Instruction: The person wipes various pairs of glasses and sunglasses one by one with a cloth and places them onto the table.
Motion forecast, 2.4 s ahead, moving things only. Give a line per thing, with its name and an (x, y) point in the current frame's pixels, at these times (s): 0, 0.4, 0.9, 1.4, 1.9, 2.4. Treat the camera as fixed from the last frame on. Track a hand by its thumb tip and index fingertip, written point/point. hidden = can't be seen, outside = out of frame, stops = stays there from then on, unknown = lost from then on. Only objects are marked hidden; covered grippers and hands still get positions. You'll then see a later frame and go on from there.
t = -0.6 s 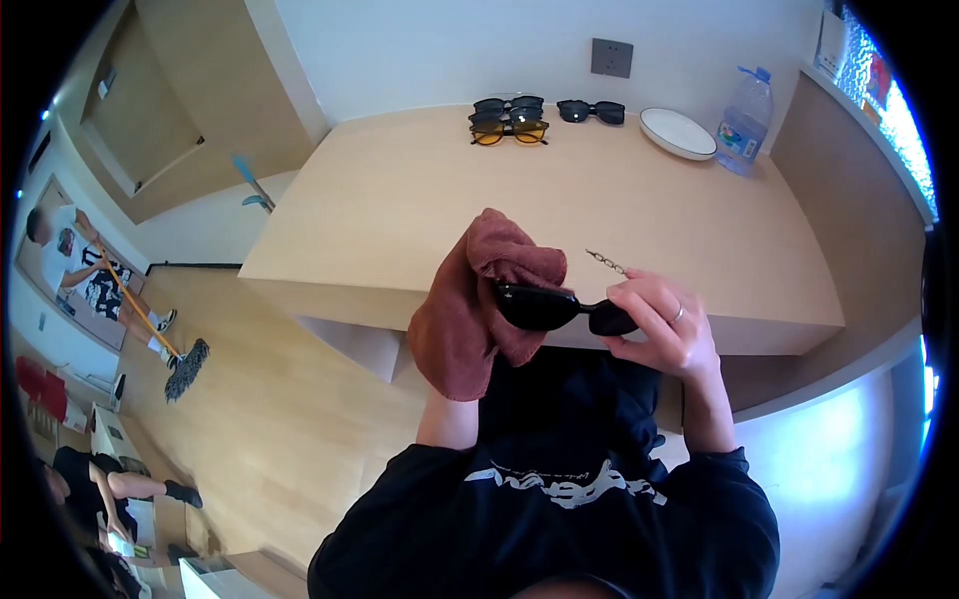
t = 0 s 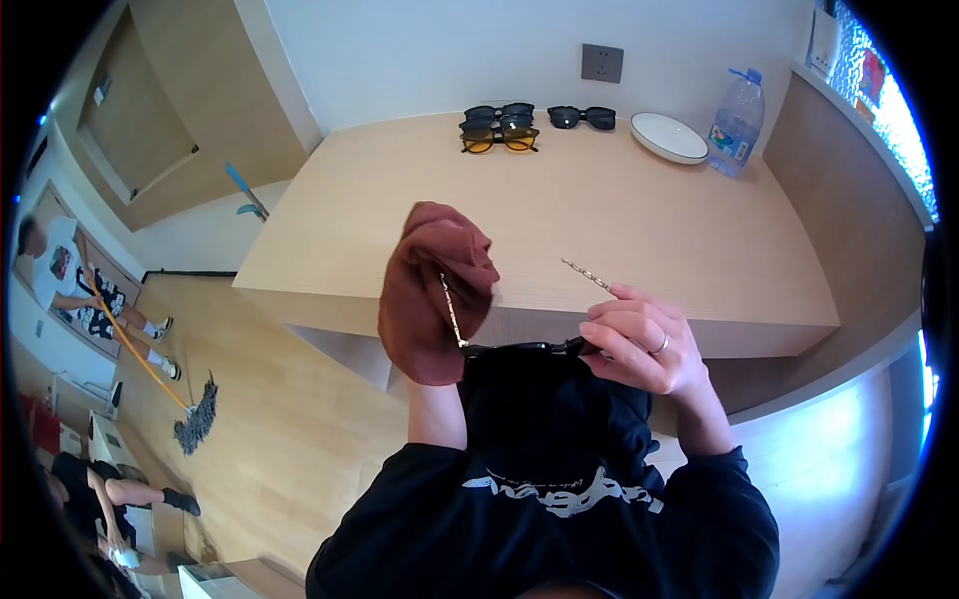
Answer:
black sunglasses with metal arms: (542, 349) (579, 282) (471, 243) (531, 206) (504, 232) (506, 252)
reddish-brown cloth: (435, 291) (443, 298) (476, 348) (464, 303) (464, 316) (487, 316)
left hand: (465, 258)/(464, 249) (456, 251)/(452, 251) (519, 260)/(525, 253) (499, 257)/(505, 268) (529, 275)/(517, 239) (534, 293)/(529, 274)
right hand: (595, 341)/(586, 324) (567, 320)/(614, 256) (480, 295)/(497, 231) (523, 277)/(547, 212) (529, 279)/(533, 213) (541, 294)/(533, 236)

